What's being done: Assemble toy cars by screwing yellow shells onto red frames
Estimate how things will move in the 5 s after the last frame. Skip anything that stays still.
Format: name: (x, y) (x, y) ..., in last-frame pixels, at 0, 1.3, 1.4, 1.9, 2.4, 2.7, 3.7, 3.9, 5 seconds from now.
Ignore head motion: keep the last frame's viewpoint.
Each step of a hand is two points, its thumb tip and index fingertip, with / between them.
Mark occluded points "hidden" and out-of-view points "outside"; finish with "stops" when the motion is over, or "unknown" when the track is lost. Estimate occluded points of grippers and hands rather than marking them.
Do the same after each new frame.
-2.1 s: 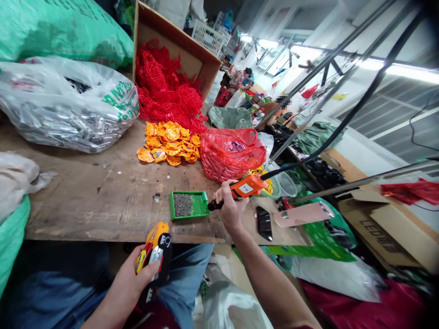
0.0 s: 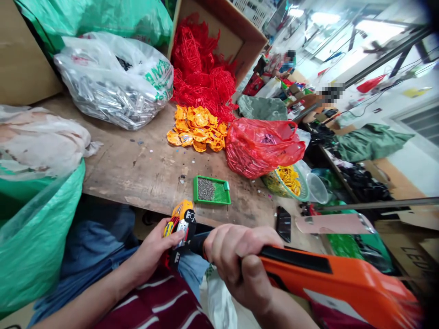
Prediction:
yellow, red and black toy car: (180, 230) (179, 230) (179, 231) (180, 231) (168, 224) (165, 222) (149, 226) (137, 231) hidden
orange electric screwdriver: (302, 270) (269, 257) (269, 255) (275, 253) (257, 160) (237, 127) stops
left hand: (185, 228)/(184, 226) (185, 232)/(182, 227) (185, 231)/(182, 225) (184, 225)/(184, 224) (175, 231)/(164, 217) (168, 231)/(157, 210) (159, 246)/(150, 207) (144, 242)/(142, 211) unknown
right hand: (250, 259)/(247, 264) (231, 242)/(225, 252) (230, 241)/(227, 252) (241, 238)/(236, 244) (229, 167)/(234, 163) (196, 196)/(212, 169) (156, 207)/(149, 188) (146, 204)/(135, 186) unknown

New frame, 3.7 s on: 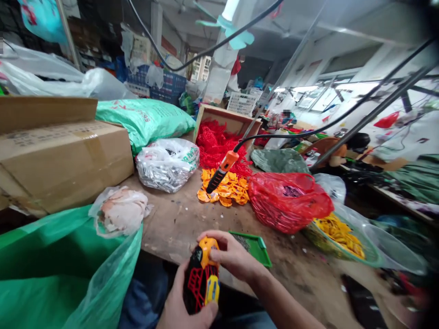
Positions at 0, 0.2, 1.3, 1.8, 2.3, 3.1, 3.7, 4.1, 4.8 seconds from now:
yellow, red and black toy car: (202, 277) (197, 277) hidden hidden (170, 263) (182, 266) stops
small silver plastic part: hidden hidden hidden (173, 145) (180, 198) (191, 258) (194, 265) (194, 264) (190, 263)
left hand: (212, 300)/(198, 259) (203, 289)/(194, 262) unknown

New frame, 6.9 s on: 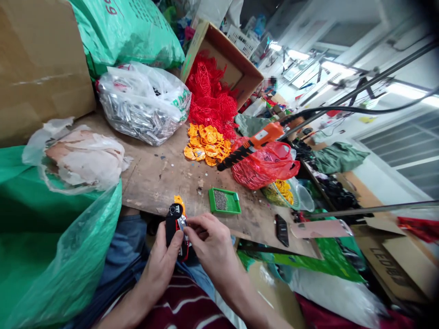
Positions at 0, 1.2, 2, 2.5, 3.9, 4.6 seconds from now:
yellow, red and black toy car: (176, 227) (179, 226) (181, 229) (180, 226) (190, 236) (191, 228)
small silver plastic part: (182, 224) (185, 224) (186, 232) (181, 233) (195, 234) (199, 232)
left hand: (180, 228)/(181, 223) (179, 228)/(182, 224) (179, 233)/(183, 218) (187, 243)/(181, 220) (196, 245)/(194, 229) (198, 240)/(194, 228)
right hand: (190, 228)/(184, 225) (187, 225)/(188, 221) (187, 233)/(189, 205) (184, 235)/(188, 203) (200, 237)/(196, 228) (202, 239)/(199, 220)

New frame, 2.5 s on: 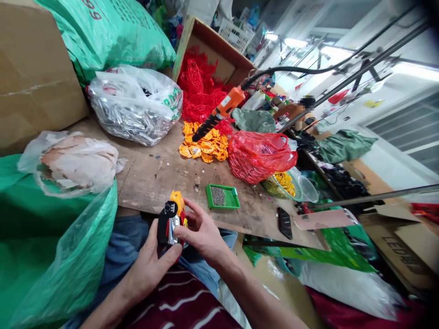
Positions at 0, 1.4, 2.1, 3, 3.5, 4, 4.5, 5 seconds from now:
yellow, red and black toy car: (172, 223) (183, 233) (184, 225) (177, 229) (182, 229) (182, 230) (179, 230) (177, 229)
small silver plastic part: (174, 229) (187, 230) (192, 228) (186, 227) (195, 226) (195, 227) (187, 225) (184, 225)
left hand: (179, 239)/(175, 217) (188, 241)/(188, 226) (191, 236)/(188, 224) (184, 240)/(179, 222) (185, 240)/(181, 222) (186, 239)/(182, 223) (183, 240)/(179, 224) (180, 240)/(175, 226)
right hand: (174, 231)/(181, 200) (193, 233)/(188, 224) (195, 235)/(191, 216) (193, 239)/(189, 215) (200, 233)/(197, 225) (196, 235)/(196, 227) (194, 234)/(187, 227) (189, 230)/(187, 227)

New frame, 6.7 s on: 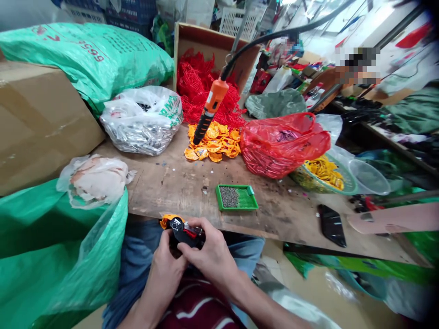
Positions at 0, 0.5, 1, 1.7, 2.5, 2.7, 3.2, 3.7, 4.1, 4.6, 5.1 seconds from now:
yellow, red and black toy car: (182, 233) (189, 230) (188, 269) (186, 280) (183, 281) (184, 282) (183, 283) stops
small silver plastic part: (192, 228) (198, 225) (197, 262) (194, 271) (192, 272) (192, 275) stops
left hand: (190, 245)/(181, 232) (187, 248)/(183, 244) (175, 261)/(175, 249) (166, 276)/(179, 269) (162, 275)/(177, 268) (162, 276)/(177, 269) (167, 274)/(179, 273) (164, 276)/(177, 273) stops
right hand: (186, 245)/(187, 229) (194, 243)/(195, 222) (199, 289)/(195, 257) (206, 277)/(189, 269) (203, 282)/(194, 275) (201, 282)/(191, 275) (204, 282)/(186, 272) (202, 283)/(192, 278) (204, 290)/(190, 279) (207, 290)/(184, 273) (201, 293)/(180, 278)

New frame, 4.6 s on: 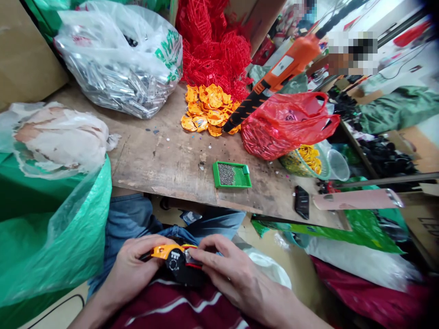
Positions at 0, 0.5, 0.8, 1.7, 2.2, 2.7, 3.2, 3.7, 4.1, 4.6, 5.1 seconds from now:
yellow, red and black toy car: (182, 260) (180, 260) (181, 261) (174, 264) (173, 264) (172, 266) (171, 264) (172, 259) (178, 245) (185, 230) (177, 237)
small silver plastic part: (191, 256) (193, 254) (193, 255) (184, 258) (182, 256) (182, 261) (181, 258) (181, 255) (185, 240) (188, 229) (181, 237)
left hand: (160, 254)/(176, 252) (159, 255)/(174, 252) (160, 254)/(175, 253) (155, 256)/(169, 256) (152, 257)/(167, 254) (152, 259)/(166, 257) (153, 257)/(167, 258) (155, 252)/(167, 250) (162, 236)/(165, 224) (163, 239)/(159, 231) (183, 244)/(180, 231)
right hand: (211, 267)/(188, 253) (204, 270)/(182, 257) (205, 266)/(182, 262) (194, 262)/(184, 257) (192, 259)/(188, 257) (190, 273)/(181, 267) (188, 273)/(181, 264) (184, 263)/(182, 242) (187, 249)/(178, 229) (188, 236)/(187, 214) (182, 245)/(184, 224)

